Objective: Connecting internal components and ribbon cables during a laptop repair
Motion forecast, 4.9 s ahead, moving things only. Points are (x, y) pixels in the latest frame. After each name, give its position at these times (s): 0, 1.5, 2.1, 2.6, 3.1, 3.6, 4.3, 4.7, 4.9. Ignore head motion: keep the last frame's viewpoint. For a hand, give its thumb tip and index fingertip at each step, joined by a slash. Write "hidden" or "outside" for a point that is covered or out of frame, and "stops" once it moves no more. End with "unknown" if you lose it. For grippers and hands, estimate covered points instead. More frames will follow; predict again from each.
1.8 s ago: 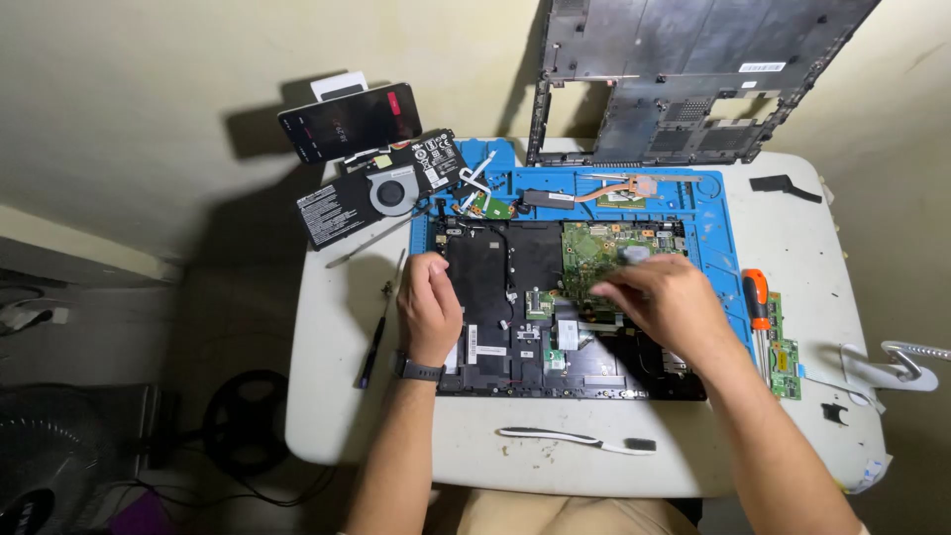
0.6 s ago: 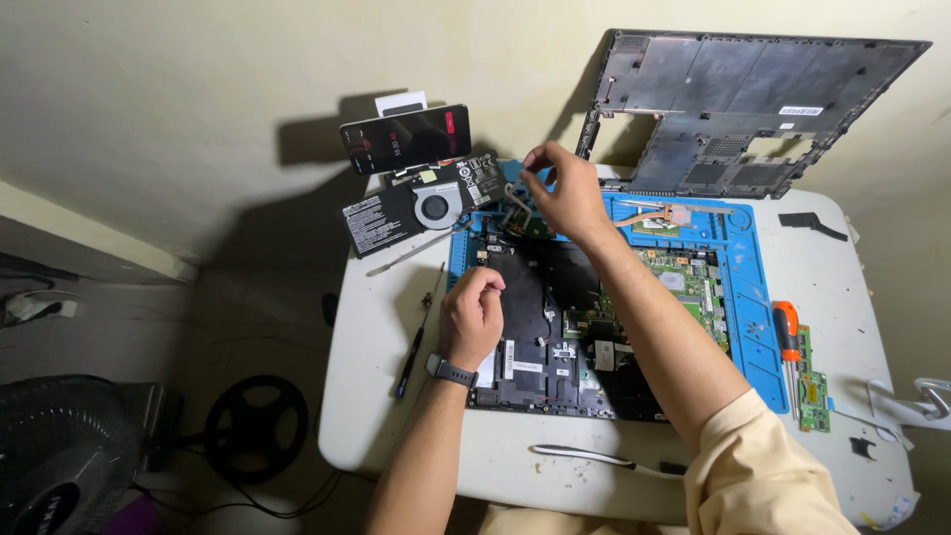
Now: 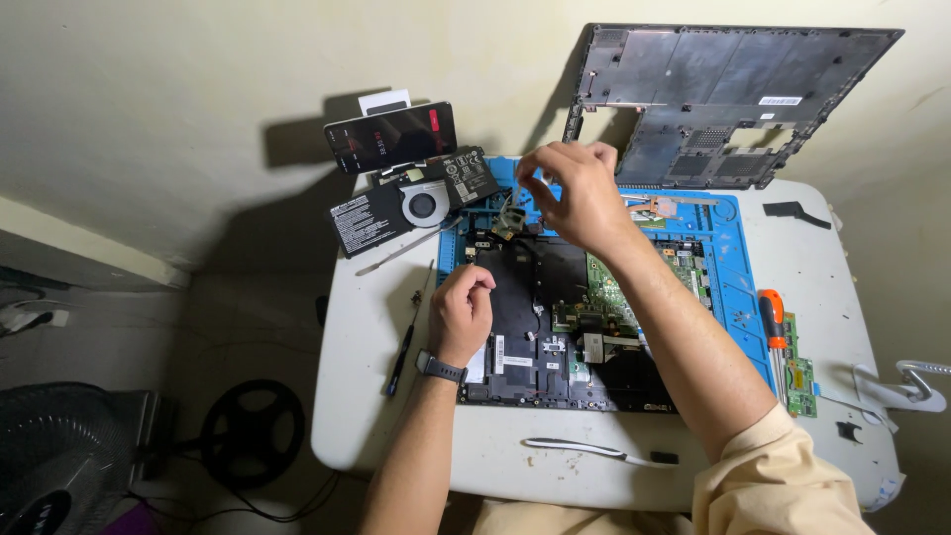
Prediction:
white bent ribbon cable with blue tip: (508, 204) (534, 205) (534, 202) (527, 221) (522, 222) (519, 222) (489, 234) (496, 280) (505, 282)
small green circuit board with short white ribbon: (523, 229) (516, 235) (514, 232) (502, 246) (508, 233) (511, 235) (518, 227) stops
left hand: (474, 282)/(489, 289) (535, 245)/(507, 221) (515, 232)/(502, 226) (507, 235)/(501, 215) (507, 234)/(504, 219) (511, 247)/(505, 229) (452, 265)/(437, 256) (461, 309)/(446, 301) (467, 309)/(452, 302)
right hand: (527, 183)/(523, 177) (553, 180)/(568, 169) (550, 185)/(571, 173) (521, 228)/(543, 177) (525, 226)/(547, 192) (529, 221)/(555, 196) (606, 298)/(608, 275) (619, 388)/(627, 369) (616, 390)/(626, 369)

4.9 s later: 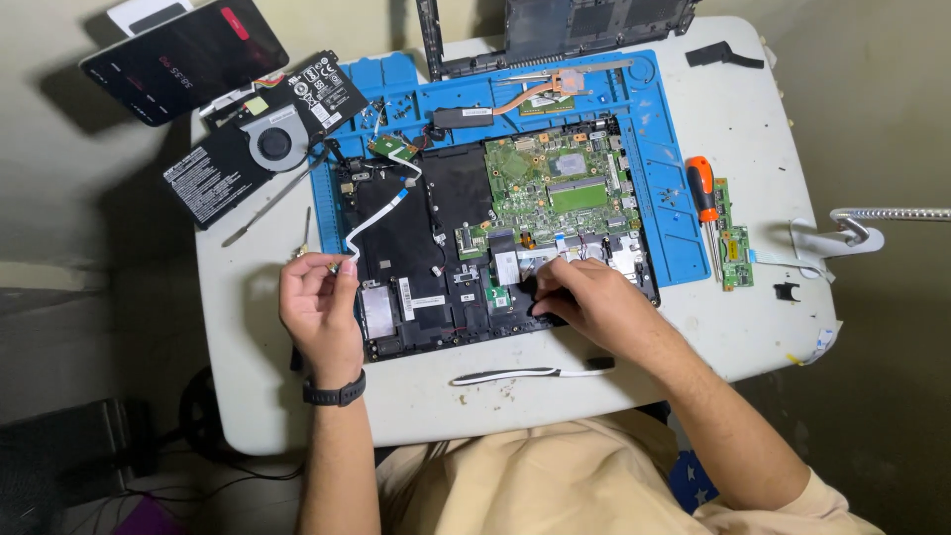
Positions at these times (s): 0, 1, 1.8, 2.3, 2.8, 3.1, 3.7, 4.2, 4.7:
white bent ribbon cable with blue tip: (370, 223) (325, 235) (595, 252) (605, 299) (604, 290) (605, 285) (604, 286) (589, 278) (585, 273)
left hand: (348, 261)/(328, 258) (359, 267)/(352, 248) (618, 304)/(592, 274) (618, 315)/(617, 310) (607, 303)/(606, 305) (605, 300)/(602, 305) (601, 302)/(599, 302) (571, 284)/(574, 280) (533, 263)/(535, 259)
right hand: (537, 310)/(543, 286) (553, 365)/(554, 312) (641, 304)/(638, 290) (630, 325)/(631, 314) (625, 338)/(629, 312) (620, 340)/(621, 315) (611, 343)/(618, 312) (604, 345)/(607, 314) (604, 346)/(605, 314)

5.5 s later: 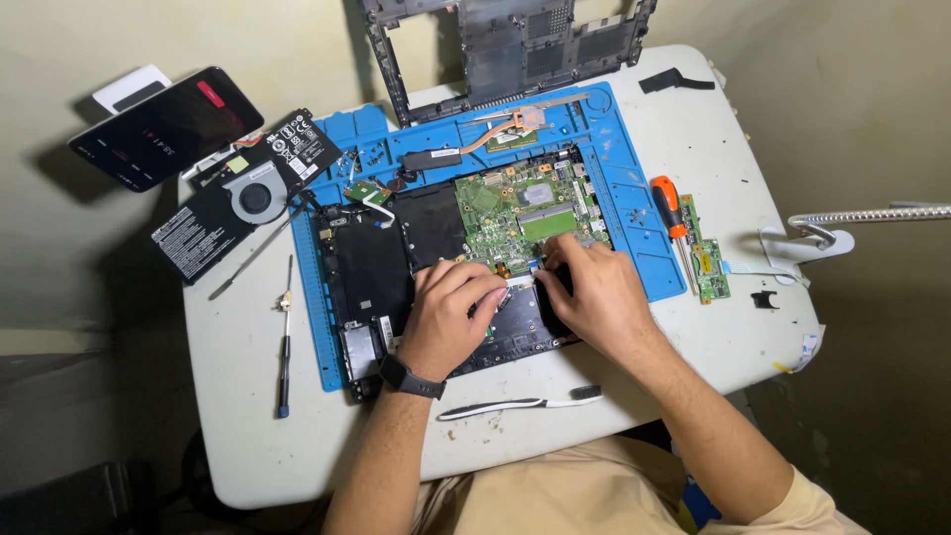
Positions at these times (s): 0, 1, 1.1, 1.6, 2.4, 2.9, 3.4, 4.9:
left hand: (503, 290)/(504, 285) (472, 268)/(473, 263) (437, 265)/(439, 267) (313, 268)/(350, 283) (539, 258)/(546, 246) (537, 246)/(541, 244) (532, 255)/(541, 250) (531, 258)/(536, 252)
right hand: (544, 278)/(547, 256) (546, 272)/(560, 257) (544, 271)/(557, 253) (541, 271)/(561, 251) (561, 289)/(584, 274) (563, 278)/(585, 259) (553, 268)/(586, 245) (568, 319)/(567, 309)

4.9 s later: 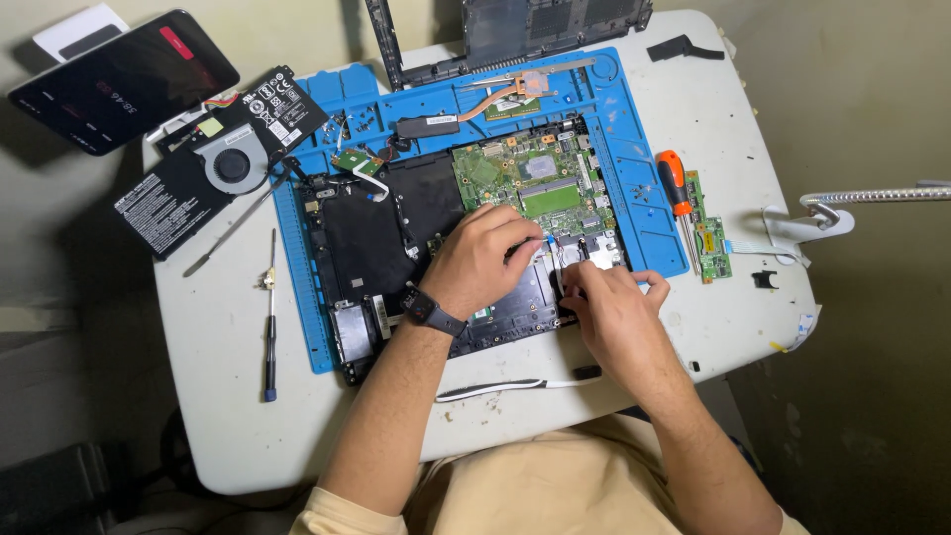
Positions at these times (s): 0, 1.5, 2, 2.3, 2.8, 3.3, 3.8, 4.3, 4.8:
white bent ribbon cable with blue tip: (559, 270) (581, 284) (572, 274) (564, 276) (569, 269) (551, 257) (554, 251) stops
left hand: (535, 238)/(541, 232) (534, 230)/(544, 214) (560, 264)/(560, 247) (548, 248)/(561, 239) (553, 257)/(563, 238) (542, 238)/(548, 218) (537, 233)/(540, 216) (532, 224)/(532, 215) (532, 225)/(533, 217)
right hand: (571, 301)/(571, 291) (570, 274)/(574, 259) (567, 270)/(573, 265) (559, 275)/(578, 264) (566, 276)/(570, 266) (551, 270)/(563, 258) (565, 258)/(563, 254) (567, 261)/(561, 258) (563, 259)/(561, 266)

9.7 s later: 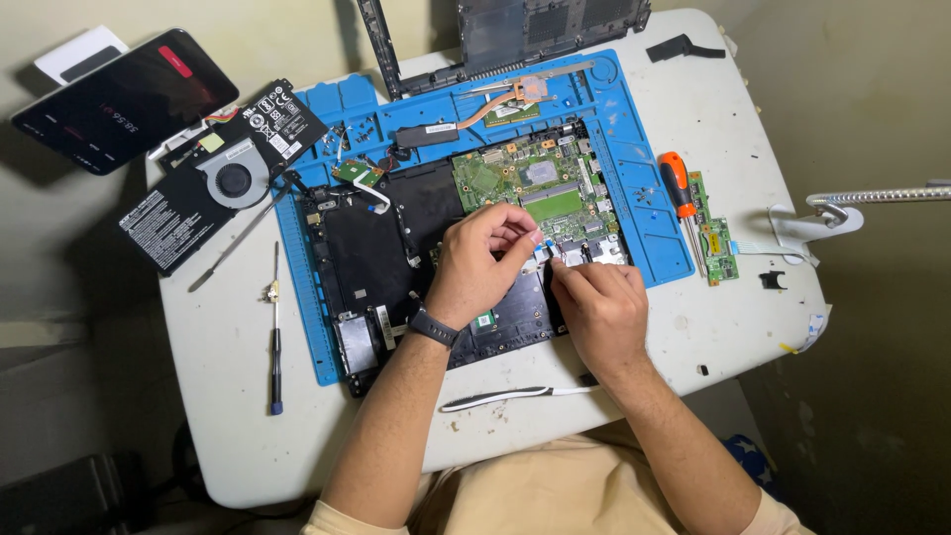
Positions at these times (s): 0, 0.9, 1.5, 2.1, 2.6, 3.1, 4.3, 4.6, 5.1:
white bent ribbon cable with blue tip: (554, 254) (554, 256) (557, 282) (560, 284) (558, 285) (559, 285) (574, 301) stops
left hand: (532, 236)/(535, 227) (547, 250)/(541, 239) (542, 248)/(543, 240) (527, 222)/(524, 229) (530, 225)/(525, 233) (528, 225)/(525, 235) (584, 314)/(589, 296) (582, 312)/(593, 291) (582, 315)/(593, 300)
right hand: (557, 267)/(557, 268) (559, 268)/(552, 263) (576, 259)/(574, 244) (557, 250)/(555, 238) (557, 247)/(553, 243) (561, 251)/(556, 251) (615, 327)/(615, 324) stops

